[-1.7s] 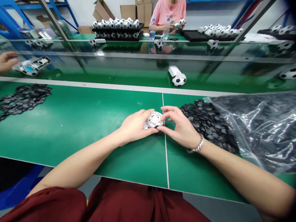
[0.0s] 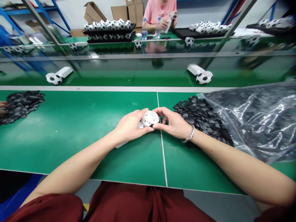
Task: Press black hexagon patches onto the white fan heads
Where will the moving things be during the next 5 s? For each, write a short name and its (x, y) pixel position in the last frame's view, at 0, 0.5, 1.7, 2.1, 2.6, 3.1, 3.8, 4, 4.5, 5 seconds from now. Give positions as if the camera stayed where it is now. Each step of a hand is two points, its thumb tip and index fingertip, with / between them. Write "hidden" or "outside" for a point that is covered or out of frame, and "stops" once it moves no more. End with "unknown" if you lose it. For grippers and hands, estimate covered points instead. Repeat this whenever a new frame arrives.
black hexagon patch: hidden hidden (170, 110) (165, 115) (159, 124) (153, 128) (154, 129) hidden hidden hidden
black hexagon patch: hidden hidden hidden hidden hidden hidden hidden hidden (169, 111) (160, 124)
left hand: (153, 129)/(149, 110) (152, 128)/(149, 110) (137, 123)/(153, 113) (138, 123)/(153, 113) (142, 129)/(154, 113) (159, 133)/(153, 114) (157, 132)/(154, 114) (159, 138)/(154, 114) (158, 140)/(155, 116) (145, 134)/(156, 118)
right hand: (153, 127)/(152, 114) (152, 126)/(152, 114) (173, 111)/(171, 112) (167, 116)/(163, 115) (162, 124)/(160, 124) (157, 127)/(155, 128) (156, 125)/(154, 116) (164, 115)/(165, 112) (172, 113)/(169, 115) (161, 124)/(161, 124)

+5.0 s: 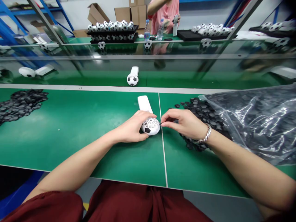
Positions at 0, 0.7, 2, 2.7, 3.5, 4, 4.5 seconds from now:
black hexagon patch: (161, 124) (157, 129) (156, 128) stops
left hand: (146, 134)/(157, 119) (155, 137)/(158, 120) (160, 133)/(157, 119) stops
right hand: (162, 124)/(163, 125) (159, 129)/(158, 129) (157, 130)/(160, 126) (159, 130)/(159, 130) (156, 128)/(160, 122) stops

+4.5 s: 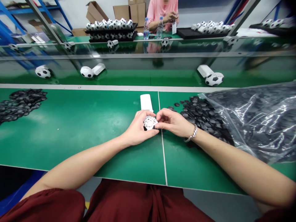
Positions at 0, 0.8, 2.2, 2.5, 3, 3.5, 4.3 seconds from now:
white soccer-ball handheld fan: (148, 118) (149, 117) (151, 114) (150, 114) (151, 117) (151, 118) (125, 67)
black hexagon patch: hidden hidden hidden (169, 111) (152, 126) (152, 125) hidden
right hand: (155, 127)/(158, 121) (154, 128)/(158, 121) (167, 115)/(166, 116) (170, 113)/(166, 113) (153, 126)/(153, 126) (151, 125)/(155, 124) (175, 121)/(171, 117)

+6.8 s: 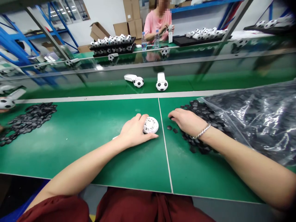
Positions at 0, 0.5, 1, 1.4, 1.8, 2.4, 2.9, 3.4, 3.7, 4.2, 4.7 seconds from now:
black hexagon patch: (170, 118) (152, 133) (151, 132) (152, 132) hidden hidden hidden hidden hidden hidden hidden
black hexagon patch: hidden hidden hidden hidden hidden hidden (179, 129) (178, 129) (171, 127) (157, 133) (155, 135)
left hand: (158, 136)/(149, 118) (157, 138)/(153, 115) (156, 137)/(152, 115) (156, 135)/(154, 117) (143, 131)/(153, 118) (141, 128)/(155, 118) (140, 128)/(154, 119) unknown
right hand: (174, 118)/(169, 119) (155, 132)/(155, 133) (154, 132)/(157, 128) (154, 131)/(152, 120) (170, 126)/(171, 126) (173, 126)/(173, 124) (180, 131)/(180, 128) (180, 131)/(180, 129) (174, 129)/(171, 129) (160, 133)/(158, 136) (157, 135)/(158, 133)

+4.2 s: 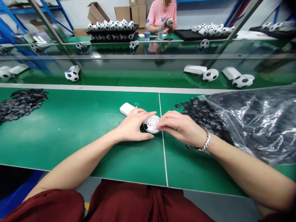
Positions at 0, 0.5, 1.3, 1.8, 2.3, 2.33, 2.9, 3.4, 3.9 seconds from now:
black hexagon patch: hidden hidden hidden hidden (175, 113) (175, 113) (172, 113) (164, 122) (156, 131)
left hand: (152, 135)/(157, 114) (160, 136)/(156, 115) (158, 135)/(156, 117) (157, 135)/(155, 118) (158, 137)/(156, 119) (158, 137)/(156, 119) (161, 136)/(158, 118) (151, 140)/(158, 121) (149, 140)/(159, 121)
right hand: (160, 128)/(157, 131) (157, 130)/(158, 128) (154, 129)/(155, 119) (154, 132)/(157, 120) (177, 112)/(176, 112) (176, 112)/(176, 112) (174, 114)/(174, 113) (166, 123)/(164, 124) (158, 132)/(159, 132)

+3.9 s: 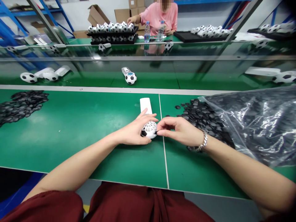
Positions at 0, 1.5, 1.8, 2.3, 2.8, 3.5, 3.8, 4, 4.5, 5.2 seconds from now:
white soccer-ball handheld fan: (148, 123) (148, 118) (147, 118) (147, 115) (151, 118) (152, 120) (151, 123) stops
black hexagon patch: hidden hidden (158, 118) (157, 118) (163, 121) (159, 124) (152, 129) (150, 132) (151, 130) hidden
left hand: (150, 141)/(159, 122) (151, 134)/(153, 118) (149, 134)/(152, 117) (150, 132)/(150, 115) (150, 134)/(154, 117) (148, 134)/(154, 119) (145, 134)/(156, 120) (151, 136)/(155, 120) (152, 132)/(155, 121) (152, 131)/(155, 120)
right hand: (158, 133)/(159, 134) (169, 117)/(165, 117) (170, 116)/(166, 116) (159, 121)/(155, 119) (164, 123)/(163, 123) (160, 125)/(158, 123) (158, 129)/(152, 131) (157, 130)/(151, 132) (155, 129)/(155, 129) (152, 126)/(157, 122)

